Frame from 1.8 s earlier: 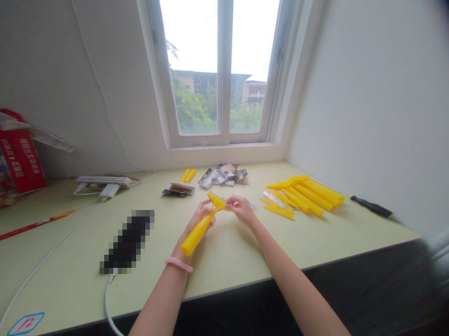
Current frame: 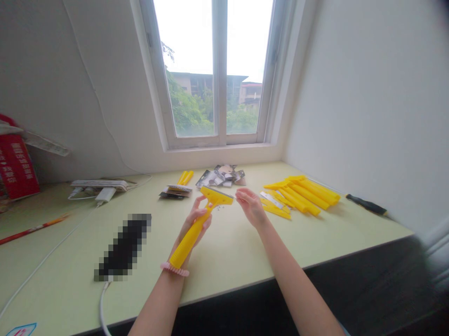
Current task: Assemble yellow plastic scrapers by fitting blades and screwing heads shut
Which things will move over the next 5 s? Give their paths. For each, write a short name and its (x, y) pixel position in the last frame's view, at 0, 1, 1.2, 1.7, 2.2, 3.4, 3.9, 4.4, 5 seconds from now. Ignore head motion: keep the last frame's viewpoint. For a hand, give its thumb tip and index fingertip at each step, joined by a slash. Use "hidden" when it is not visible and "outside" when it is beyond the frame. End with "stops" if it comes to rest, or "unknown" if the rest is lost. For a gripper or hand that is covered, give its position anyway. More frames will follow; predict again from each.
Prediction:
yellow plastic scraper: (196, 229) (203, 235) (203, 234) (203, 234) (203, 233) (202, 230) (206, 231) stops
left hand: (207, 210)/(207, 195) (220, 218)/(220, 207) (220, 218)/(220, 207) (220, 217)/(223, 208) (220, 216)/(223, 207) (212, 208)/(208, 198) (216, 211)/(213, 199) stops
right hand: (239, 193)/(239, 191) (225, 203)/(224, 204) (225, 203)/(224, 204) (223, 206)/(225, 206) (223, 204)/(224, 206) (231, 197)/(226, 199) (231, 198)/(229, 200) (232, 198)/(233, 202) (232, 198)/(236, 203)

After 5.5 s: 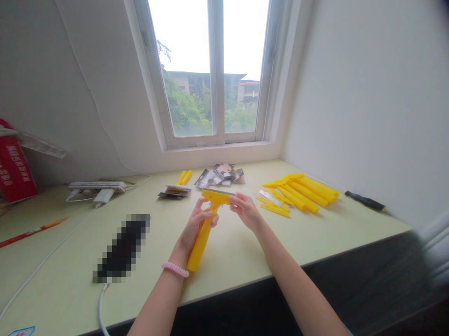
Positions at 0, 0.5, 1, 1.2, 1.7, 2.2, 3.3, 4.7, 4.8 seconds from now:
left hand: (213, 213)/(211, 200) (209, 207)/(202, 198) (210, 208)/(203, 200) (211, 210)/(206, 201) (214, 212)/(210, 202) (215, 213)/(211, 203) (209, 209)/(202, 202) stops
right hand: (230, 197)/(232, 202) (235, 205)/(230, 205) (238, 208)/(233, 206) (234, 198)/(232, 199) (226, 201)/(227, 202) (225, 203)/(226, 203) (242, 198)/(241, 200) (234, 195)/(235, 199) (233, 195)/(236, 200)

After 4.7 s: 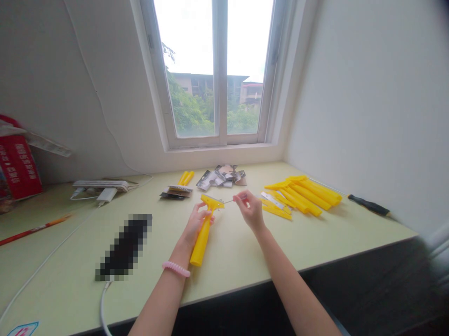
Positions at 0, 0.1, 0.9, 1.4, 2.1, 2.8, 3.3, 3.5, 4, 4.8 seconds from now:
right hand: (236, 196)/(237, 200) (235, 197)/(238, 201) (241, 194)/(239, 195) (239, 195)/(239, 199) (240, 194)/(241, 197) (239, 193)/(240, 196) (239, 196)/(237, 195) (239, 195)/(236, 193) (242, 194)/(238, 191) (242, 194)/(238, 196)

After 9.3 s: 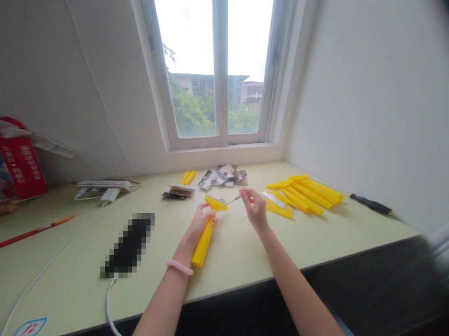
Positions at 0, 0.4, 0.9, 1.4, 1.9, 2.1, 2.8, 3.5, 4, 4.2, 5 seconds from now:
small thin screwdriver: (237, 198) (238, 199) (238, 199) (237, 198) (258, 192) hidden hidden hidden hidden (231, 190) (229, 196)
left hand: (217, 212)/(211, 204) (217, 212)/(211, 205) (217, 211)/(210, 205) (216, 211)/(209, 204) (211, 207)/(202, 202) (208, 205)/(199, 201) (212, 208)/(204, 203) (222, 214)/(216, 207) (222, 214)/(216, 208) (219, 213)/(213, 206) (217, 213)/(211, 206)
right hand: (243, 193)/(240, 193) (240, 193)/(242, 200) (244, 195)/(240, 196) (242, 194)/(240, 193) (258, 188)/(254, 189) (236, 197)/(234, 200) (229, 198)/(229, 199) (221, 203)/(221, 204) (220, 204)/(220, 204) (228, 193)/(223, 192) (238, 192)/(236, 192)

